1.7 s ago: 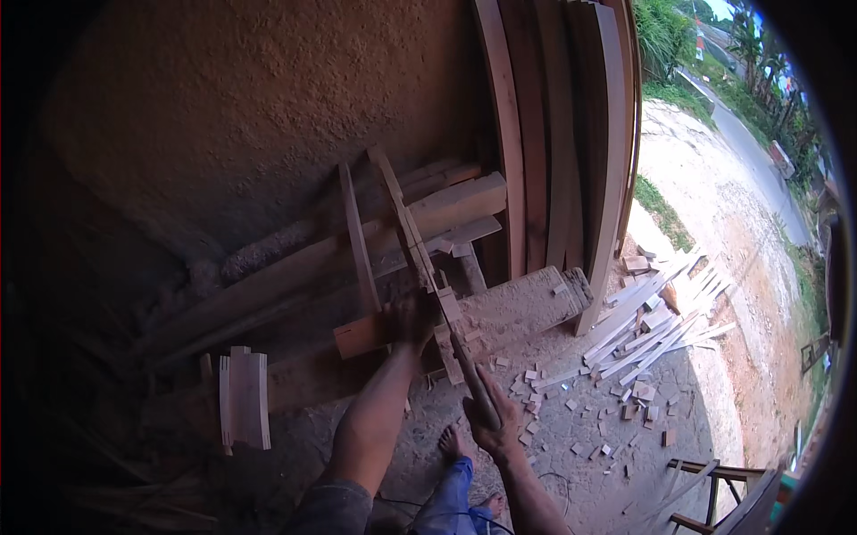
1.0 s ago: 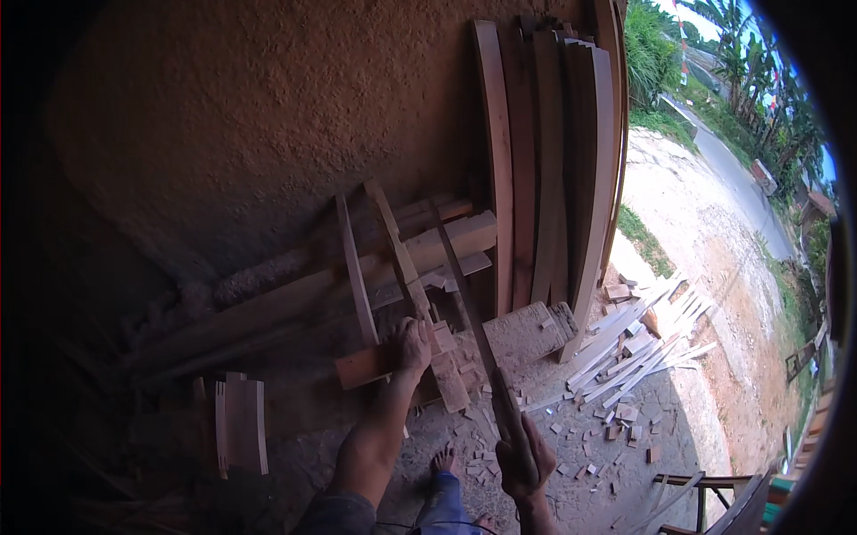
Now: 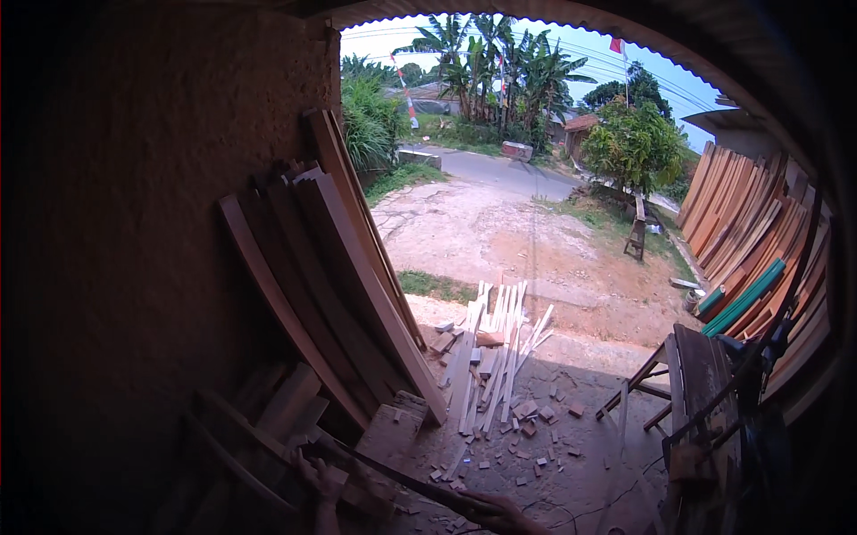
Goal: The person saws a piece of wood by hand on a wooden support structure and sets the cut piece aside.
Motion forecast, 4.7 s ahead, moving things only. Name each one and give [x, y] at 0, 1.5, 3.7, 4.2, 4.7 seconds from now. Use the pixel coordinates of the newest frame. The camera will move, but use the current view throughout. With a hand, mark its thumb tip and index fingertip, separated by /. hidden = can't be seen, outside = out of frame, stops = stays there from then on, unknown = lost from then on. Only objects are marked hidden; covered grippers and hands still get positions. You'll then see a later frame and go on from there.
hand saw: [408, 483] [411, 487] [404, 481] [391, 502] [404, 508]
short reddish wooden board with tenon ends: [325, 476] [313, 508] [328, 510] [324, 514] [322, 513]
left hand: [315, 462]/[303, 453] [300, 507]/[301, 495] [350, 503]/[326, 481] [333, 481]/[328, 481] [328, 475]/[327, 481]
right hand: [469, 516]/[465, 494] [472, 509]/[464, 491] [468, 514]/[464, 491] [460, 531]/[452, 514] outside/[463, 515]

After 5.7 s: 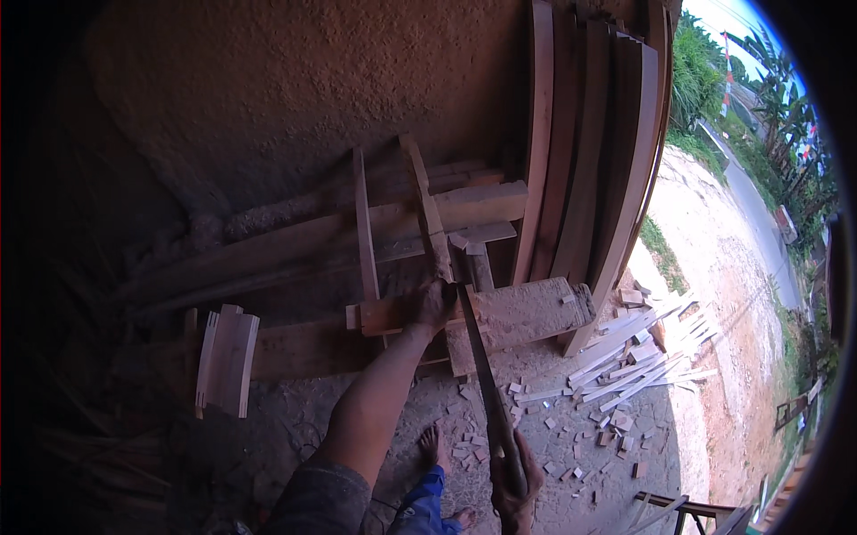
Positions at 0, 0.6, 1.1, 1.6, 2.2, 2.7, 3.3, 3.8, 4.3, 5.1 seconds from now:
hand saw: [485, 377] [494, 400] [497, 362] [490, 375] [487, 361] [483, 352] [480, 337] [491, 392] [482, 376] [482, 386]
right hand: [493, 461]/[520, 435] [503, 483]/[521, 459] [508, 454]/[536, 425] [503, 456]/[527, 429] [496, 443]/[518, 412] [496, 435]/[518, 409] [488, 418]/[510, 388] [505, 474]/[523, 448] [496, 456]/[518, 430] [503, 476]/[513, 451]

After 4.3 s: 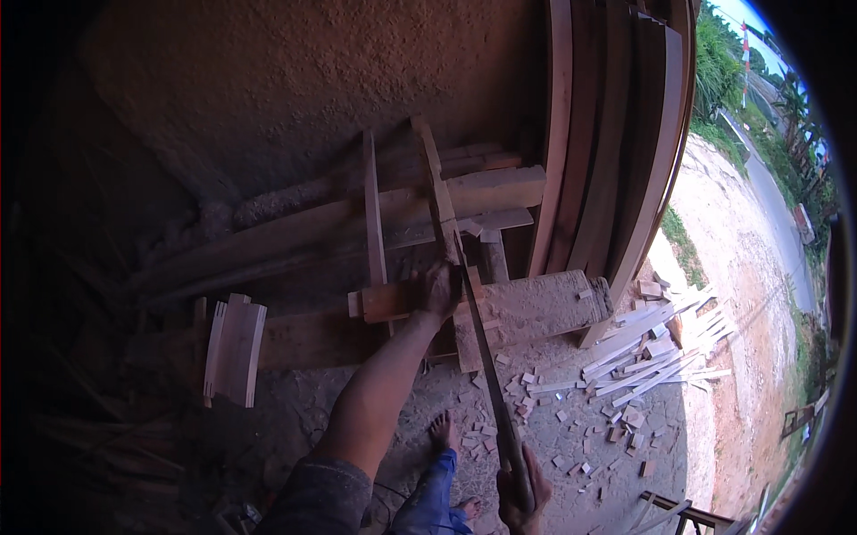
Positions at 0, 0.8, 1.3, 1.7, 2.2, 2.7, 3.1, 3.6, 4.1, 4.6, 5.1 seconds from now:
hand saw: [491, 376] [492, 385] [494, 381] [485, 351] [487, 363] [492, 371] [488, 319] [482, 331] [483, 325] [491, 349] [484, 339]
left hand: [458, 276]/[456, 274] [457, 275]/[454, 271] [457, 270]/[454, 271] [462, 273]/[459, 274] [457, 276]/[456, 274] [455, 276]/[455, 273] [459, 275]/[458, 270] [453, 276]/[454, 267] [458, 277]/[456, 271] [434, 315]/[442, 282] [442, 300]/[442, 278]
right hand: [500, 460]/[525, 434] [506, 479]/[519, 455] [499, 477]/[522, 452] [498, 443]/[517, 416] [501, 453]/[516, 428] [501, 464]/[516, 440] [490, 409]/[511, 382] [492, 422]/[513, 396] [493, 404]/[512, 379] [502, 446]/[528, 416] [499, 448]/[523, 416]

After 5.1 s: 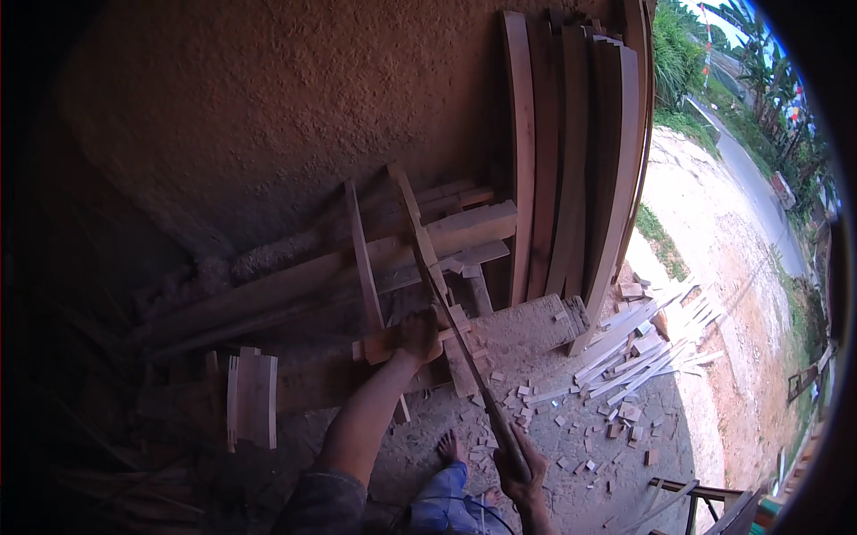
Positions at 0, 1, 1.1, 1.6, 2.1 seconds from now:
hand saw: [474, 370] [477, 373] [471, 350] [466, 344] [468, 360]
right hand: [498, 457]/[515, 429] [499, 453]/[512, 423] [491, 431]/[503, 402] [483, 424]/[493, 394] [482, 439]/[496, 409]

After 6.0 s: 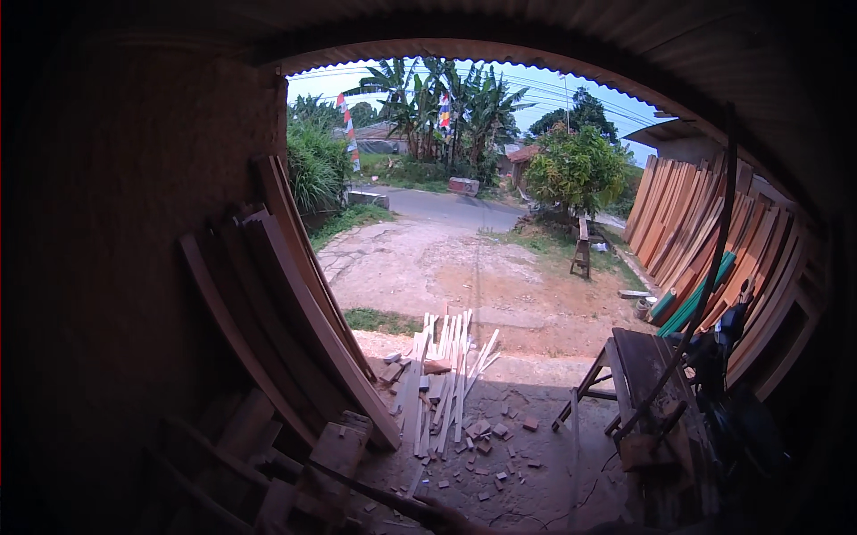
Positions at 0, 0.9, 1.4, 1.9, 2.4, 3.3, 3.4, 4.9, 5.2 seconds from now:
hand saw: [384, 496] [372, 497] [357, 489] [336, 502] [345, 504] [348, 510] [348, 510] [330, 503] [363, 514]
short reddish wooden board with tenon ends: [276, 508] [276, 508] [282, 512] [283, 524] [279, 527] stops
left hand: [275, 523]/[266, 517] [273, 514]/[263, 512] [274, 503]/[273, 506] [284, 502]/[281, 501] [278, 492]/[277, 496] stops
right hand: [423, 513]/[418, 495] [418, 523]/[414, 504] [406, 512]/[399, 494] [404, 524]/[394, 507] [410, 524]/[399, 507] [409, 528]/[400, 512] [410, 528]/[400, 512] [394, 523]/[382, 504] [431, 531]/[419, 515]

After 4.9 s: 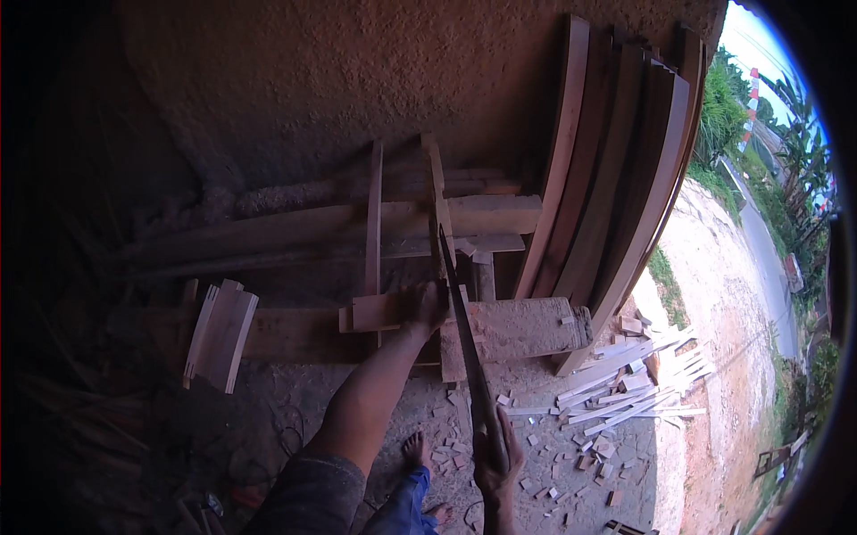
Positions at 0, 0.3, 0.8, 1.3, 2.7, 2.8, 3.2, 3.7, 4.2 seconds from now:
hand saw: [473, 358] [475, 400] [475, 386] [473, 362] [467, 362] [467, 330] [465, 341] [467, 332] [466, 324]
right hand: [478, 445]/[502, 421] [480, 489]/[501, 466] [482, 472]/[506, 448] [481, 445]/[499, 422] [474, 447]/[492, 426] [470, 413]/[489, 389] [470, 429]/[493, 406] [471, 419]/[492, 395] [468, 412]/[488, 390]

